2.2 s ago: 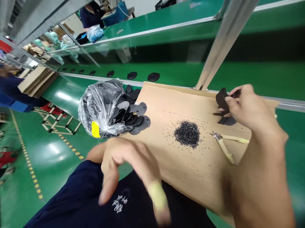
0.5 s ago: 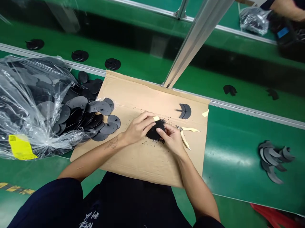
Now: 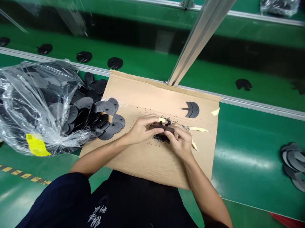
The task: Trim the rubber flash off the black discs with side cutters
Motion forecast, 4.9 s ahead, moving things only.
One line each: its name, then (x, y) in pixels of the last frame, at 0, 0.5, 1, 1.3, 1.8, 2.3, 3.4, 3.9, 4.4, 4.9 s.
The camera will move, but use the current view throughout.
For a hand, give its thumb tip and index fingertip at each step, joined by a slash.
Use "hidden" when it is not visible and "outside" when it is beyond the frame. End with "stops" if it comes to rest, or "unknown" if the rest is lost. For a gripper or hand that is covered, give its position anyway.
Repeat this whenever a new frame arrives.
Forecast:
yellow-handled side cutters: (193, 134) (193, 134) (193, 134) (193, 134) (191, 135) (186, 144) (181, 147) (183, 145) (181, 157) (179, 149)
black disc: (160, 128) (162, 140) (164, 140) (163, 142) (153, 130) (159, 138) (165, 140) (161, 133) (168, 143) (170, 149)
black crescent piece with stem: (165, 129) (166, 140) (167, 140) (166, 141) (155, 131) (161, 138) (167, 140) (164, 134) (170, 143) (172, 148)
left hand: (165, 130)/(167, 120) (166, 144)/(169, 136) (166, 145)/(170, 138) (167, 150)/(170, 140) (157, 125)/(155, 121) (164, 142)/(164, 135) (164, 145)/(168, 137) (161, 135)/(161, 129) (157, 137)/(168, 136) (161, 143)/(170, 141)
right hand: (164, 129)/(165, 134) (165, 138)/(161, 136) (165, 139)/(160, 138) (164, 142)/(160, 139) (187, 139)/(193, 126) (179, 146)/(177, 133) (178, 149)/(174, 138) (175, 148)/(177, 135) (176, 152)/(176, 141) (179, 149)/(176, 138)

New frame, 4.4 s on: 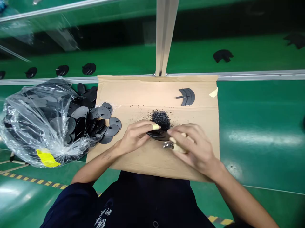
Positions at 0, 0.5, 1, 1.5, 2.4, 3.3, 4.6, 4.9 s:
yellow-handled side cutters: (175, 146) (174, 139) (175, 143) (183, 137) (200, 139) (188, 135) stops
black disc: hidden hidden hidden hidden (132, 65) (91, 52) stops
black disc: hidden hidden hidden hidden hidden (116, 124) (168, 88) (165, 89)
black crescent piece with stem: hidden hidden hidden hidden (133, 65) (92, 51) stops
black crescent piece with stem: (187, 97) (187, 97) (187, 97) (187, 97) (187, 97) (194, 90) (184, 86) (184, 88)
left hand: (151, 131)/(161, 128) (155, 137)/(162, 132) (153, 138)/(160, 135) (151, 132)/(152, 128) (135, 66)/(135, 65) (116, 121)/(119, 120) (147, 86)/(159, 84) (146, 84)/(156, 74)
right hand: (171, 143)/(167, 132) (175, 139)/(169, 129) (177, 141)/(170, 133) (180, 138)/(176, 126) (194, 140)/(198, 128) (192, 86)/(194, 87) (172, 75)/(163, 77) (165, 82)/(163, 81)

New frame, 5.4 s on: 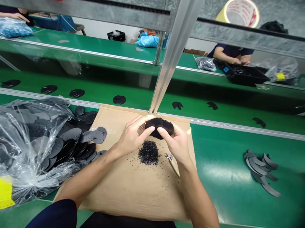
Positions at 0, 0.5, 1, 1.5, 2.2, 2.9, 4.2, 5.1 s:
black disc: (157, 127) (157, 129) (154, 134) (153, 139) (155, 145) (153, 140) (155, 135) (132, 144)
black crescent piece with stem: (165, 127) (161, 129) (159, 133) (157, 139) (158, 145) (157, 139) (157, 131) (134, 144)
left hand: (153, 126)/(156, 118) (153, 130)/(157, 124) (157, 135)/(158, 124) (156, 141)/(159, 130) (158, 145)/(159, 139) (158, 141)/(160, 135) (158, 137)/(164, 131) (133, 139)/(138, 138)
right hand: (158, 126)/(156, 123) (158, 129)/(156, 126) (158, 134)/(154, 133) (158, 138)/(153, 134) (163, 141)/(153, 140) (160, 139)/(155, 136) (165, 136)/(162, 129) (179, 171)/(170, 159)

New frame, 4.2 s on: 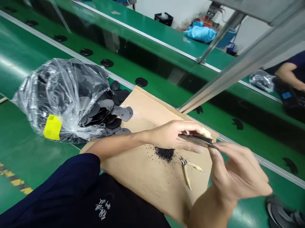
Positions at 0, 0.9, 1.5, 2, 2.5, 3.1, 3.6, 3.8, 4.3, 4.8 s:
yellow-handled side cutters: (188, 168) (195, 171) (182, 152) (175, 146) (175, 148) (180, 150) (168, 171) (181, 153) (177, 154) (177, 153)
black disc: (195, 140) (157, 136) (153, 137) (154, 142) (156, 143) (158, 142) (160, 150) (161, 148) (161, 151) (161, 151)
black crescent piece with stem: (200, 137) (160, 137) (155, 138) (157, 142) (158, 143) (160, 142) (162, 149) (162, 148) (163, 151) (163, 151)
left hand: (202, 144)/(205, 140) (164, 134)/(164, 134) (162, 138)/(162, 133) (162, 142)/(164, 137) (163, 144)/(166, 137) (158, 137)/(163, 138) (156, 139)/(166, 142) (157, 141)/(167, 142) (161, 146)/(166, 144) (161, 146)/(167, 145)
right hand: (205, 146)/(212, 139) (195, 181)/(187, 166) (174, 150)/(175, 146) (172, 144)/(172, 140) (181, 146)/(176, 142) (182, 147)/(179, 141) (171, 159)/(165, 154) (180, 151)/(176, 145) (180, 149)/(177, 144) (183, 148)/(178, 147)

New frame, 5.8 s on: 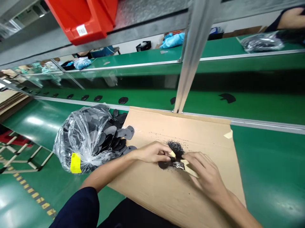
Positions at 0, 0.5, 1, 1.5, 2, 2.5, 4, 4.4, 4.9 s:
yellow-handled side cutters: (186, 167) (205, 159) (205, 159) (200, 156) stops
black disc: (166, 163) (152, 105) (144, 104) stops
black disc: hidden hidden hidden hidden (126, 147) (132, 144) (169, 159) (172, 160) (171, 163)
black crescent piece with stem: (168, 162) (154, 105) (145, 104) stops
black crescent piece with stem: (173, 100) (173, 100) (169, 107) (164, 116) (176, 164) (173, 161) (179, 166) (180, 165) (176, 166)
left hand: (170, 155)/(172, 156) (160, 101)/(158, 98) unknown
right hand: (188, 163)/(183, 158) (205, 158)/(201, 152) (201, 160)/(200, 152) (199, 162)/(192, 150) (167, 164)/(172, 164) (167, 159)/(170, 159) (173, 160)/(175, 161) (174, 159)/(175, 161) (173, 165)/(171, 164)

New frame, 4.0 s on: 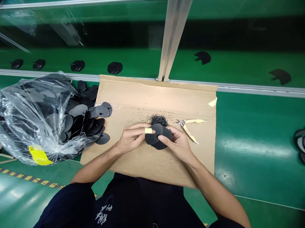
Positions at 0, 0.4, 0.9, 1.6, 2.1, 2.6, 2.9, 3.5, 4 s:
black disc: (154, 134) (157, 135) (155, 139) (157, 146) (157, 147) (154, 146) (151, 156) (152, 137) (146, 132)
black crescent piece with stem: (164, 137) (166, 136) (163, 138) (163, 144) (163, 144) (160, 142) (158, 149) (157, 133) (153, 129)
left hand: (147, 131)/(156, 130) (150, 132)/(153, 121) (158, 141)/(163, 131) (157, 144)/(163, 140) (161, 150)/(166, 139) (150, 152)/(161, 140) (156, 153)/(157, 151) (157, 137)/(158, 128) (152, 132)/(151, 125)
right hand: (158, 136)/(160, 135) (159, 134)/(161, 135) (158, 140)/(156, 139) (161, 142)/(155, 142) (160, 144)/(156, 143) (161, 144)/(159, 145) (160, 150)/(158, 149) (167, 141)/(168, 129) (185, 132)/(183, 124)

